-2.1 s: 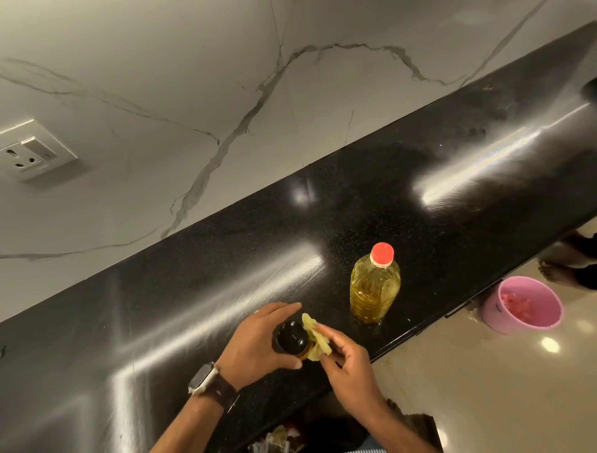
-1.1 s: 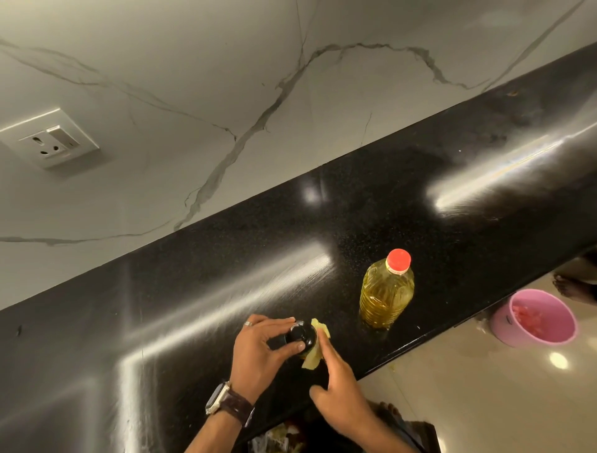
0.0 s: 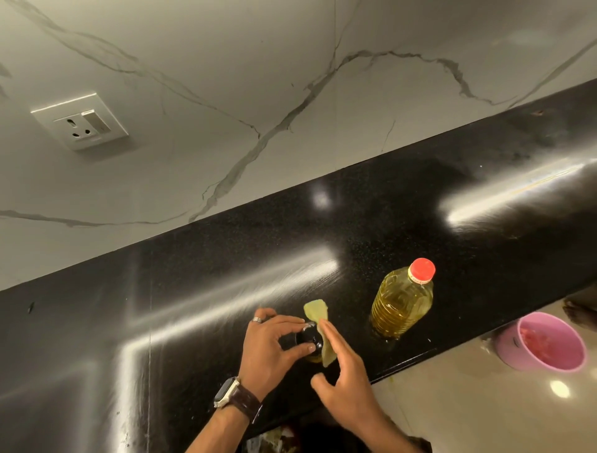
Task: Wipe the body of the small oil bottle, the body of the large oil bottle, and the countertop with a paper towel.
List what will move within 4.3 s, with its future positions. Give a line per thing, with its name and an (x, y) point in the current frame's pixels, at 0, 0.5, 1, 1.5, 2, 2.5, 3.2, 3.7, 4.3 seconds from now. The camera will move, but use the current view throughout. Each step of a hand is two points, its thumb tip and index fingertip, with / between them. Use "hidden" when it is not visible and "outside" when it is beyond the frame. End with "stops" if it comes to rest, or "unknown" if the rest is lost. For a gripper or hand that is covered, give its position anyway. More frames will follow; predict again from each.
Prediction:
yellow paper towel: (320, 325) (289, 343) (323, 360) (343, 365) (332, 333) (325, 342) (305, 320) (316, 343) (284, 344)
small oil bottle with black cap: (311, 342) (309, 341) (311, 343) (317, 346) (312, 340) (310, 338) (309, 344) (298, 341) hidden
left hand: (312, 344)/(307, 325) (314, 345)/(309, 326) (321, 347)/(313, 326) (313, 350)/(324, 321) (307, 350)/(306, 320) (309, 347)/(308, 326) (312, 347)/(306, 323) (310, 349)/(294, 310) (300, 347)/(282, 304)
right hand: (314, 373)/(318, 319) (329, 302)/(296, 322) (317, 377)/(326, 350) (341, 373)/(345, 358) (330, 346)/(327, 322) (335, 362)/(321, 327) (303, 314)/(285, 301) (314, 353)/(313, 336) (288, 331)/(283, 325)

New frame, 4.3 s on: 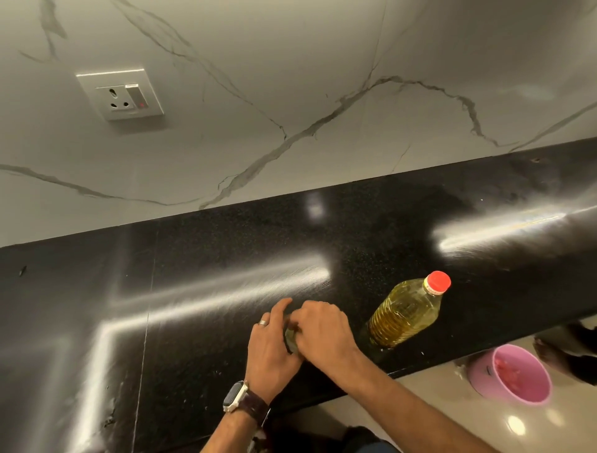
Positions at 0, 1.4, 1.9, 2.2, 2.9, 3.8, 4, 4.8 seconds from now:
yellow paper towel: (290, 338) (317, 337) (385, 397) (492, 334) (437, 283) (467, 300) (441, 270) (416, 295)
small oil bottle with black cap: hidden (308, 341) (317, 340) (323, 338) stops
large oil bottle with red cap: (408, 311) (408, 311) (408, 311) (408, 311) (409, 312) (407, 310) (406, 311) (408, 327)
left hand: (305, 342)/(293, 300) (311, 347)/(302, 308) (316, 348)/(304, 307) (418, 337)/(376, 284) (449, 297)/(432, 281) (447, 302)/(431, 275) (441, 305)/(425, 275) (435, 298)/(433, 288)
right hand: (296, 326)/(291, 320) (325, 337)/(319, 318) (383, 404)/(384, 390) (487, 344)/(513, 344) (447, 302)/(447, 282) (462, 284)/(458, 274) (439, 282)/(434, 252) (421, 297)/(431, 296)

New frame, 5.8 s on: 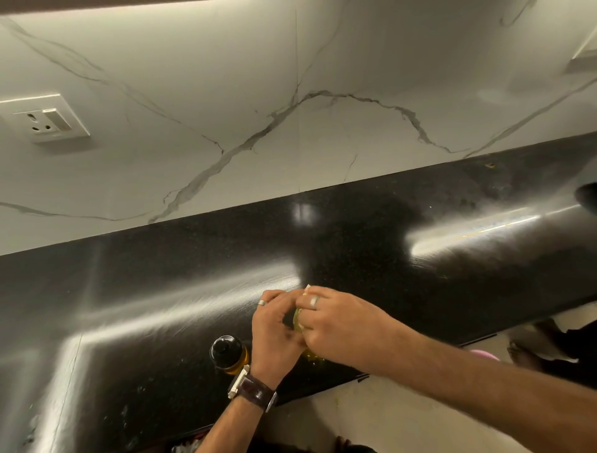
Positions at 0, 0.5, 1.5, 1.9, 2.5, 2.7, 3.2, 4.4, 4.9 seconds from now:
yellow paper towel: (298, 320) (367, 290) (335, 307) (334, 340) (336, 311) (339, 316) (343, 314) (337, 316) (336, 307)
large oil bottle with red cap: (307, 335) (316, 325) (322, 328) (321, 329) (322, 327) (321, 328) (321, 328) (319, 324) (317, 322)
left hand: (315, 316)/(318, 301) (334, 324)/(319, 294) (330, 320)/(323, 283) (328, 321)/(320, 285) (329, 320)/(324, 285) (329, 320)/(323, 284) (329, 319)/(323, 283) (323, 312)/(329, 279) (317, 309)/(328, 288)
right hand: (314, 334)/(302, 330) (362, 296)/(368, 279) (342, 310)/(339, 288) (337, 333)/(330, 329) (335, 306)/(322, 301) (341, 311)/(331, 306) (339, 309)/(329, 301) (335, 318)/(335, 306) (336, 312)/(331, 296)

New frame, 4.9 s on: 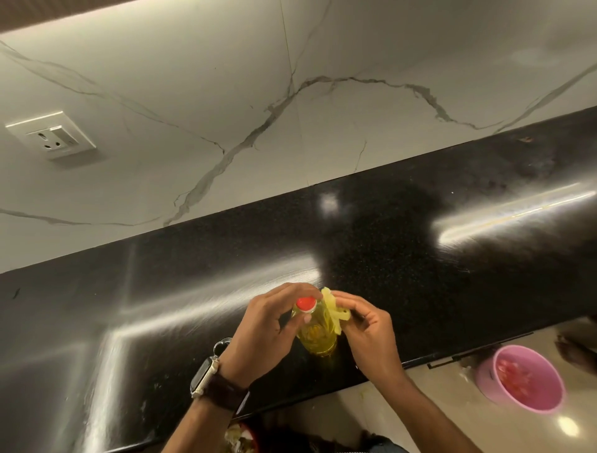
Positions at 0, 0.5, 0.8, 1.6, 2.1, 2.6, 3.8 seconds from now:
large oil bottle with red cap: (315, 326) (316, 325) (317, 328) (325, 332) (323, 333) (324, 333) (325, 340)
left hand: (310, 314)/(319, 293) (307, 314)/(316, 291) (308, 316)/(317, 291) (322, 322)/(316, 288) (320, 324)/(318, 295) (320, 322)/(318, 291) (324, 334)/(316, 292)
right hand: (334, 315)/(328, 299) (337, 309)/(323, 294) (338, 316)/(326, 302) (342, 317)/(339, 310) (329, 300)/(322, 293) (337, 317)/(329, 318) (308, 306)/(302, 306)

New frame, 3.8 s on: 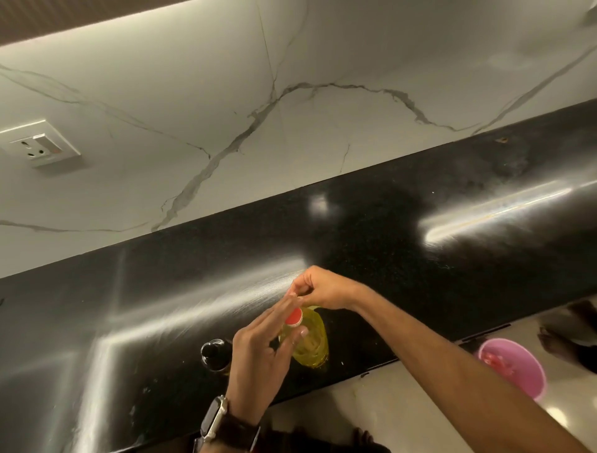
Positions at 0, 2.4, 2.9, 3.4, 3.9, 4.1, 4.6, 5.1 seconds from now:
yellow paper towel: hidden hidden (333, 322) (346, 349) (375, 316) (373, 287) (347, 329) (364, 342)
large oil bottle with red cap: (306, 336) (307, 337) (307, 337) (304, 327) (303, 319) stops
left hand: (305, 331)/(297, 291) (302, 329)/(295, 294) (308, 330)/(303, 294) (315, 332)/(297, 285) (312, 319)/(293, 278) (312, 320)/(293, 278) (312, 319)/(283, 269) (311, 320)/(286, 272)
right hand: (292, 305)/(287, 306) (305, 317)/(299, 319) (336, 319)/(332, 318) (342, 344)/(355, 348) (369, 316)/(378, 318) (368, 283)/(382, 287) (356, 357)/(356, 331) (358, 389)/(355, 350)

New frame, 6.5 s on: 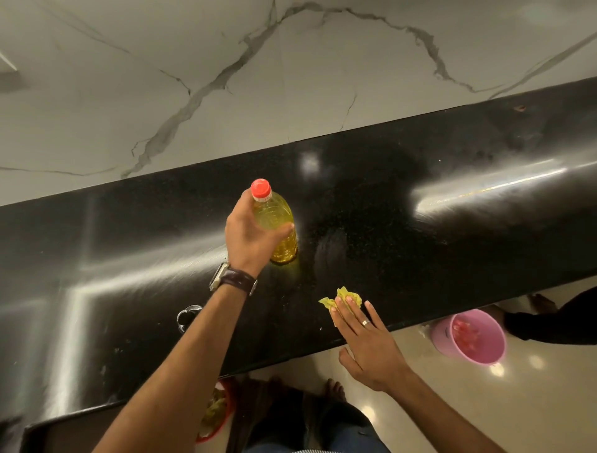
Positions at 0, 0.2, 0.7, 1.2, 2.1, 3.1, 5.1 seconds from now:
yellow paper towel: (341, 300) (342, 273) (341, 277) (339, 272) (292, 292) (365, 302) hidden
large oil bottle with red cap: (274, 223) (276, 222) (276, 220) (276, 220) (276, 220) (276, 220) (314, 276)
left hand: (294, 225)/(266, 192) (294, 223)/(264, 190) (309, 295)/(266, 255) (276, 428)/(258, 369) (265, 395)/(253, 353) (267, 413)/(256, 361) (315, 303)/(276, 253)
right hand: (340, 346)/(338, 307) (319, 307)/(330, 274) (329, 316)/(335, 278) (325, 305)/(330, 268) (297, 336)/(285, 295) (359, 345)/(358, 301) unknown

